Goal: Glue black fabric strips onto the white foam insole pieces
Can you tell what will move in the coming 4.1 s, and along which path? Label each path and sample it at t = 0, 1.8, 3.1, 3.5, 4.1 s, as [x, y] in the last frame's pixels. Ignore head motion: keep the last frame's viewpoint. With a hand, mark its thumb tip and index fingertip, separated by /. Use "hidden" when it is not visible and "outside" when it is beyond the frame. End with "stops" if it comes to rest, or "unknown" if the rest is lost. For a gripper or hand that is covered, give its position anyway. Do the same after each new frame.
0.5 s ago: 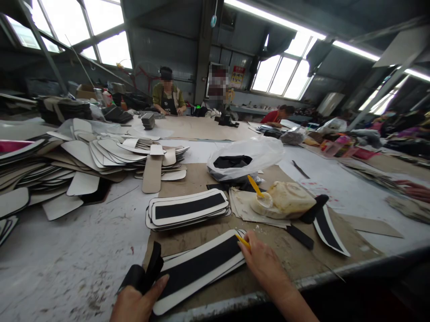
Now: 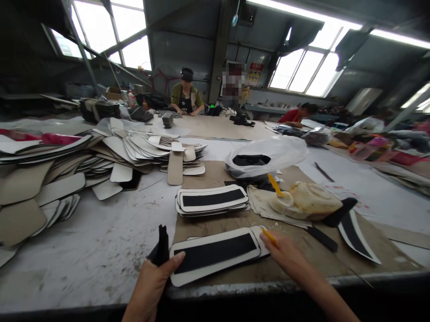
yellow-handled glue brush: [269, 237] hidden [289, 253] [286, 248] [268, 199]
bunch of black fabric strips: [160, 250] [142, 275] hidden hidden hidden
white insole with black strip: [216, 255] [224, 260] [215, 257] [217, 252] [215, 206]
left hand: [182, 249]/[175, 237] [165, 262]/[169, 272] unknown

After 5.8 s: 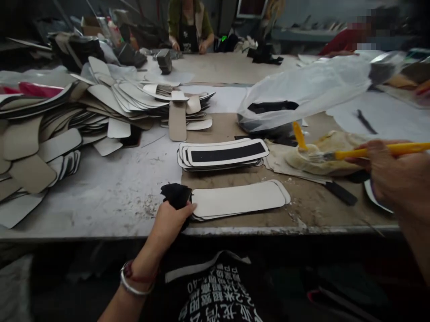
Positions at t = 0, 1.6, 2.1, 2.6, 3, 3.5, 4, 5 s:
yellow-handled glue brush: [359, 153] [347, 139] [342, 137] [347, 170] [253, 196] [333, 189] [220, 207] [251, 226]
bunch of black fabric strips: [176, 196] hidden hidden [184, 197] [184, 202] [176, 203] [185, 222] [192, 221]
right hand: [369, 139]/[363, 144] [359, 130]/[353, 137] [339, 132]/[331, 138] [359, 159]/[347, 165] [256, 189]/[253, 192] [328, 186]/[321, 181] [199, 218]/[213, 218] [226, 206]/[237, 216]

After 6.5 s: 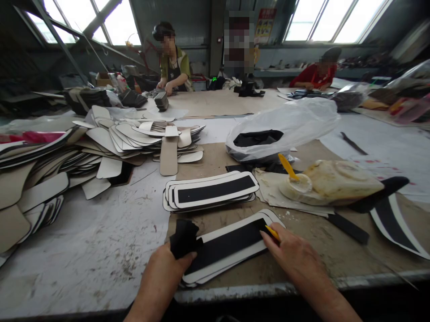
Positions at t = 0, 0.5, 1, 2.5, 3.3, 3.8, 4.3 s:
yellow-handled glue brush: [273, 233] [272, 231] [280, 225] [302, 254] [296, 245] [256, 166] [254, 241]
bunch of black fabric strips: [184, 240] [183, 240] [184, 244] [118, 268] [138, 207] [146, 184] hidden
white foam insole piece: [227, 246] [227, 246] [227, 246] [209, 258] [201, 251] [207, 185] [203, 192]
black fabric strip: [227, 245] [226, 247] [226, 245] [202, 266] [198, 252] [206, 185] [203, 192]
left hand: [191, 252]/[186, 252] [192, 250]/[186, 254] [190, 249]/[187, 248] [146, 269]/[142, 275] unknown
right hand: [267, 234]/[268, 236] [267, 231]/[269, 236] [277, 225]/[275, 226] [269, 232]/[282, 241] [265, 222]/[263, 227] [246, 169]/[257, 174] [265, 209]/[248, 226]

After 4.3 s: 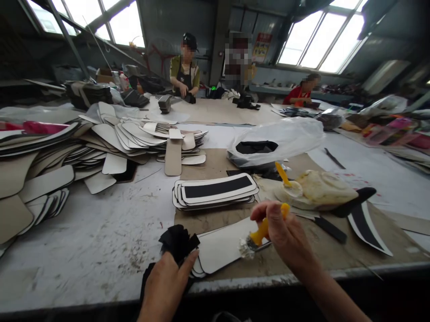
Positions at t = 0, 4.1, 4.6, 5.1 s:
yellow-handled glue brush: [263, 230] hidden hidden [242, 241]

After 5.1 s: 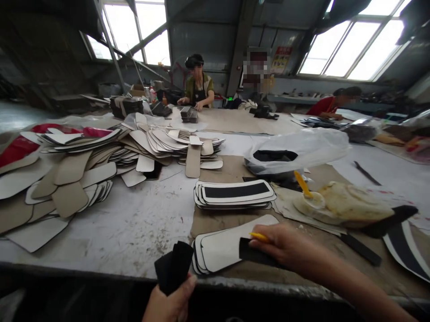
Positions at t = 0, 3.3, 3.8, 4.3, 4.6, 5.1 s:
yellow-handled glue brush: [259, 237] [270, 215] [292, 209] [301, 213] [320, 219] [308, 233]
bunch of black fabric strips: [173, 267] hidden hidden [174, 245] [166, 241] [167, 248]
white foam insole piece: [234, 244] [234, 244] [234, 244] [241, 236] [245, 229] [240, 240]
black fabric strip: [259, 253] [237, 241] [240, 237] [242, 235] [246, 229] [240, 240]
right hand: [253, 241]/[264, 252] [268, 227]/[272, 227] [282, 208]/[286, 218] [282, 210]/[292, 221] [291, 205]/[299, 219] [284, 219]/[286, 235]

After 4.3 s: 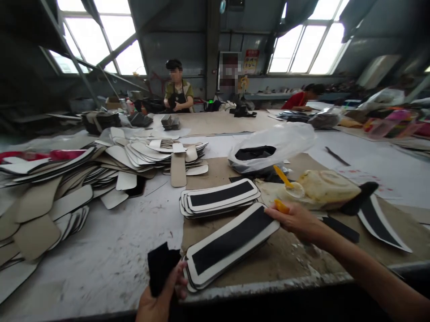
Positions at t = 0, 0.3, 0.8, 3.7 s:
yellow-handled glue brush: [282, 208] [297, 213] [290, 228] [254, 179]
bunch of black fabric strips: [162, 267] [151, 266] [153, 274] [178, 186]
white foam insole piece: [232, 241] [231, 237] [226, 250] [218, 192]
black fabric strip: [232, 241] [232, 235] [229, 248] [218, 193]
left hand: [173, 263]/[177, 267] [165, 264]/[172, 269] [176, 272]/[169, 289] [190, 190]/[182, 203]
right hand: [265, 208]/[276, 217] [270, 204]/[280, 215] [267, 219]/[272, 233] [247, 183]/[253, 184]

